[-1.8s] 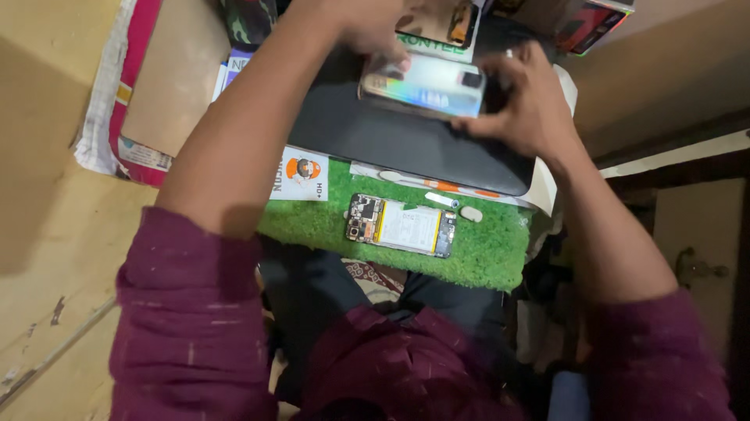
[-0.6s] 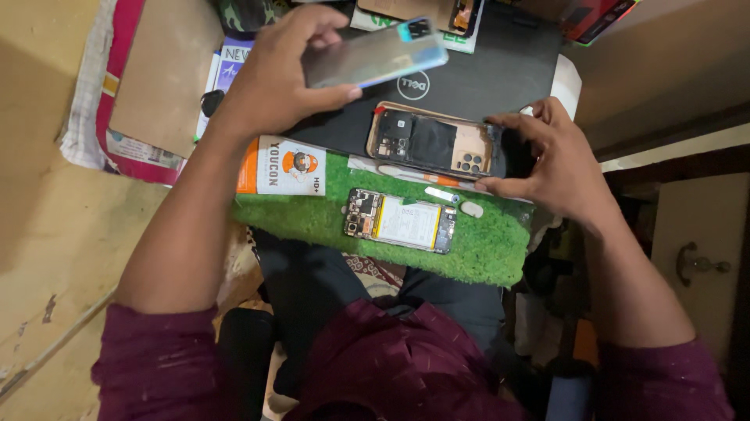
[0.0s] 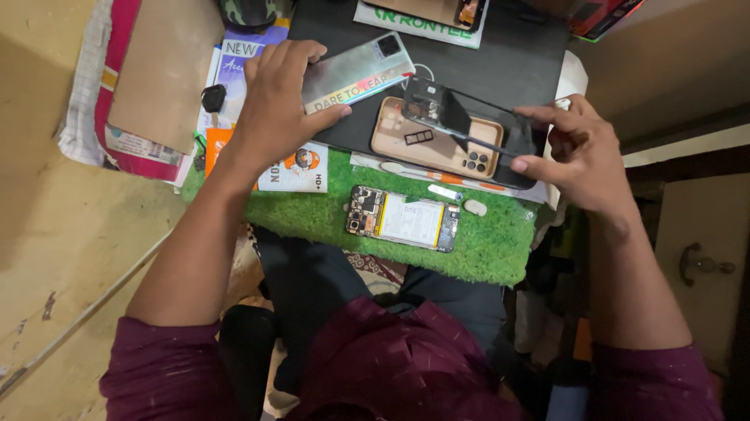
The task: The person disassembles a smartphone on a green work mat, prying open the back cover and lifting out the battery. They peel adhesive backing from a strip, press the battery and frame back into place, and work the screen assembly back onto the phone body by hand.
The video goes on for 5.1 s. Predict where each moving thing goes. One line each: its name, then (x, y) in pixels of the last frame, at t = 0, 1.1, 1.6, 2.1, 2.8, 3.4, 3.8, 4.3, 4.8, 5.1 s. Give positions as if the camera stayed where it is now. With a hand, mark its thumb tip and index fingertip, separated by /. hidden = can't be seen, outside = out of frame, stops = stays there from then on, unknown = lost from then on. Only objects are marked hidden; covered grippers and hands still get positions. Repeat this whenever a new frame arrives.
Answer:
black phone midframe: (469, 132) (481, 220) (412, 224) (398, 227) (399, 221) (414, 220) (426, 234) (429, 259) (440, 269) (452, 279)
phone body with battery and screen: (402, 219) (402, 219) (402, 232) (399, 230) (400, 223) (412, 224) (424, 237) (427, 263) (437, 271) (450, 282)
red screwdriver with white cap: (562, 105) (572, 214) (508, 208) (487, 209) (457, 191) (485, 195) (505, 208) (498, 264) (494, 244) (459, 183)
small part with red tab: (408, 76) (424, 166) (361, 185) (357, 187) (352, 189) (364, 177) (373, 177) (393, 202) (411, 203) (434, 218)
left hand: (345, 115)/(321, 51) (395, 271)/(415, 227) (386, 277)/(402, 245) (354, 257)/(351, 216) (349, 252)/(357, 174) (382, 267)/(370, 233) (420, 271)/(406, 189) (429, 303)/(430, 209) (432, 304)/(433, 220) (445, 315)/(457, 252)
right hand: (516, 168)/(522, 115) (527, 278)/(535, 208) (458, 272)/(477, 205) (442, 272)/(462, 202) (431, 263)/(440, 197) (441, 266)/(452, 207) (455, 292)/(473, 220) (448, 324)/(447, 259) (458, 304)/(449, 247) (443, 227)/(425, 210)

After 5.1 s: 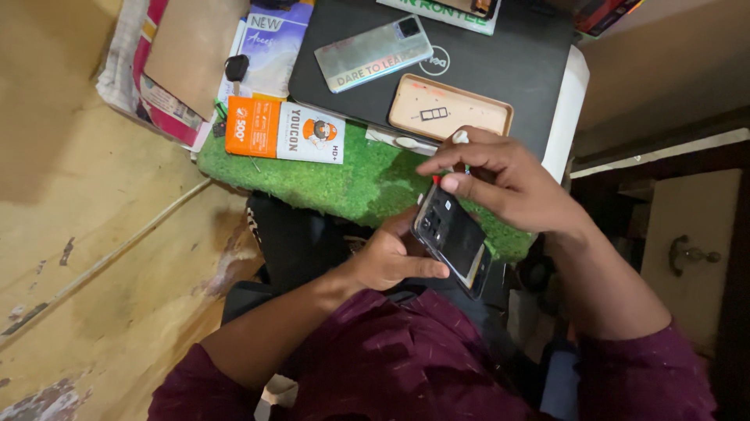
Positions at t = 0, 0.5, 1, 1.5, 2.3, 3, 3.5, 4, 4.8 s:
black phone midframe: (452, 240) (433, 242) (425, 236) (425, 204) (434, 194) (430, 186) (439, 161) (457, 148) (402, 201)
phone body with battery and screen: (450, 243) (432, 244) (425, 238) (423, 208) (432, 197) (428, 189) (414, 192) (414, 190) (418, 174)
red screwdriver with white cap: (462, 141) (478, 136) (489, 135) (504, 173) (472, 189) (471, 172) (503, 153) (529, 125) (519, 103)
small part with red tab: (437, 179) hidden hidden hidden (427, 160) stops
left hand: (445, 273)/(457, 215) (425, 271)/(435, 191) (411, 269)/(429, 182) (425, 229)/(421, 158) (433, 204)/(409, 160) (424, 187)/(408, 167) (410, 194)/(396, 168) (402, 199)/(397, 191) (383, 220)/(376, 145)
right hand: (447, 183)/(429, 168) (451, 169)/(445, 161) (461, 173)/(456, 161) (464, 221)/(457, 185) (455, 229)/(433, 180) (452, 200)/(437, 177) (471, 171)/(468, 164) (502, 146)/(491, 153) (504, 146)/(476, 134)

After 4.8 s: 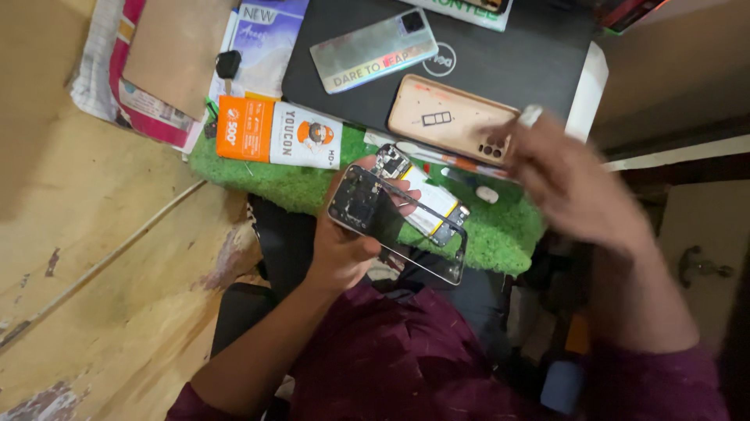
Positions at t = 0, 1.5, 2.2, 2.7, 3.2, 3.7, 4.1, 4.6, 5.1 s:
black phone midframe: (397, 223) (399, 216) (423, 216) (430, 219) (427, 214) (429, 212) (428, 217) (431, 223) (431, 224)
red screwdriver with white cap: (529, 118) (448, 174) stops
left hand: (375, 247)/(372, 159) (385, 228)/(374, 156) (419, 228)/(397, 158) (428, 235)/(405, 158) (424, 233)/(402, 154) (427, 238)/(403, 149) (438, 258)/(404, 161) (446, 262)/(412, 168) (446, 265)/(415, 168)
right hand: (510, 165)/(481, 151) (412, 113)/(423, 97) (470, 192)/(476, 173) (478, 202)/(487, 181) (476, 202)/(500, 175) (474, 202)/(500, 172) (456, 205)/(480, 173) (444, 200)/(462, 172) (442, 203)/(452, 165)

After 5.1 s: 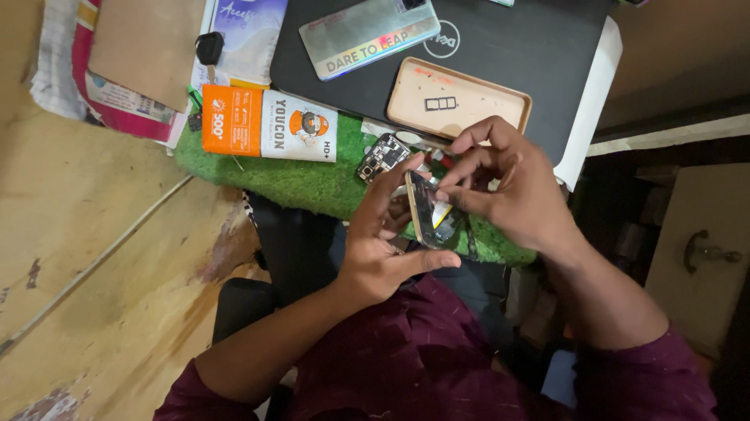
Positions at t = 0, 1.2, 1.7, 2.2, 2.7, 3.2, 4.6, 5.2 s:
black phone midframe: (436, 219) (430, 212) (429, 214) (427, 214) (363, 220) (351, 227) (368, 231) (375, 233)
phone body with battery and screen: (410, 185) (410, 185) (410, 185) (410, 185) (414, 189) (409, 194) (424, 196) (417, 197)
left hand: (453, 263)/(419, 159) (426, 226)/(399, 149) (425, 228)/(399, 151) (421, 225)/(397, 151) (342, 224)/(333, 157) (329, 226)/(320, 170) (356, 227)/(339, 174) (373, 231)/(350, 174)
right hand: (447, 195)/(457, 153) (447, 197)/(442, 149) (449, 196)/(441, 147) (444, 198)/(440, 151) (421, 227)/(445, 173) (414, 231)/(435, 181) (463, 166)/(464, 172) (444, 201)/(442, 171)

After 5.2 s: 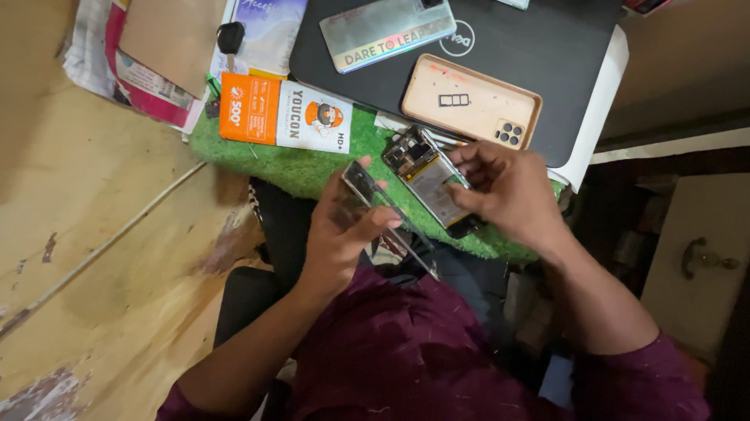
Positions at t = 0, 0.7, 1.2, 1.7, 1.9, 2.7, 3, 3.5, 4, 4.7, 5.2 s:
black phone midframe: (388, 220) (419, 221) (423, 215) (426, 216) (426, 214) (435, 200) (434, 201) (437, 182) (463, 183) (462, 155) (465, 156)
phone body with battery and screen: (432, 182) (475, 179) (453, 188) (445, 196) (441, 197) (440, 196) (439, 198) (443, 177) (472, 179) (464, 160) (467, 162)
left hand: (386, 217)/(365, 162) (414, 209)/(398, 151) (418, 212)/(402, 153) (423, 211)/(407, 154) (422, 209)/(408, 152) (428, 192)/(404, 148) (424, 187)/(399, 147) (415, 173)/(397, 129) (413, 167)/(424, 145) (418, 141)/(423, 138) (421, 140)/(398, 136)
right hand: (454, 192)/(453, 163) (499, 182)/(492, 151) (468, 214)/(479, 183) (456, 218)/(467, 186) (450, 216)/(460, 187) (447, 220)/(441, 182) (438, 243)/(441, 186) (467, 221)/(453, 165) (495, 232)/(479, 152) (478, 192)/(459, 174) (489, 176)/(483, 168)

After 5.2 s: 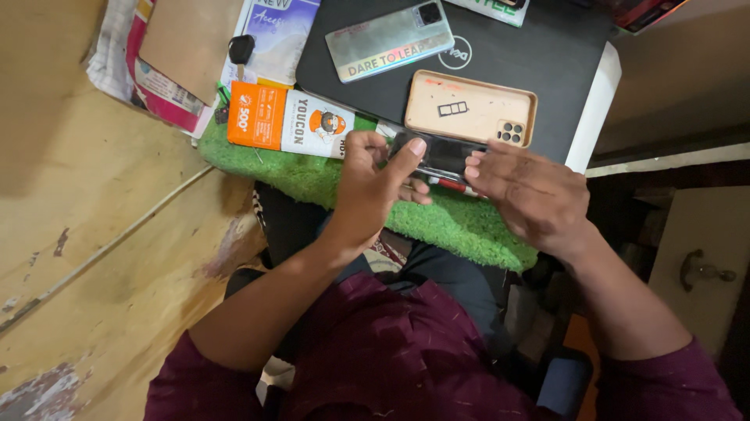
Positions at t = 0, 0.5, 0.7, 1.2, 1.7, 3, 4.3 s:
black phone midframe: (455, 161) (450, 155) (447, 155) (400, 196) (414, 199) (419, 207) (398, 196)
phone body with battery and screen: (455, 166) (450, 159) (450, 152) (409, 189) (400, 199) (393, 211) (378, 210)
left hand: (414, 146)/(392, 142) (409, 153)/(404, 134) (402, 157)/(400, 129) (372, 149)/(390, 114) (405, 178)/(402, 161) (422, 194)/(383, 161) (387, 187)/(359, 137)
right hand: (477, 181)/(470, 173) (465, 192)/(449, 175) (456, 190)/(461, 170) (448, 224)/(440, 196) (453, 237)/(439, 218) (429, 224)/(438, 210) (449, 191)/(454, 181)

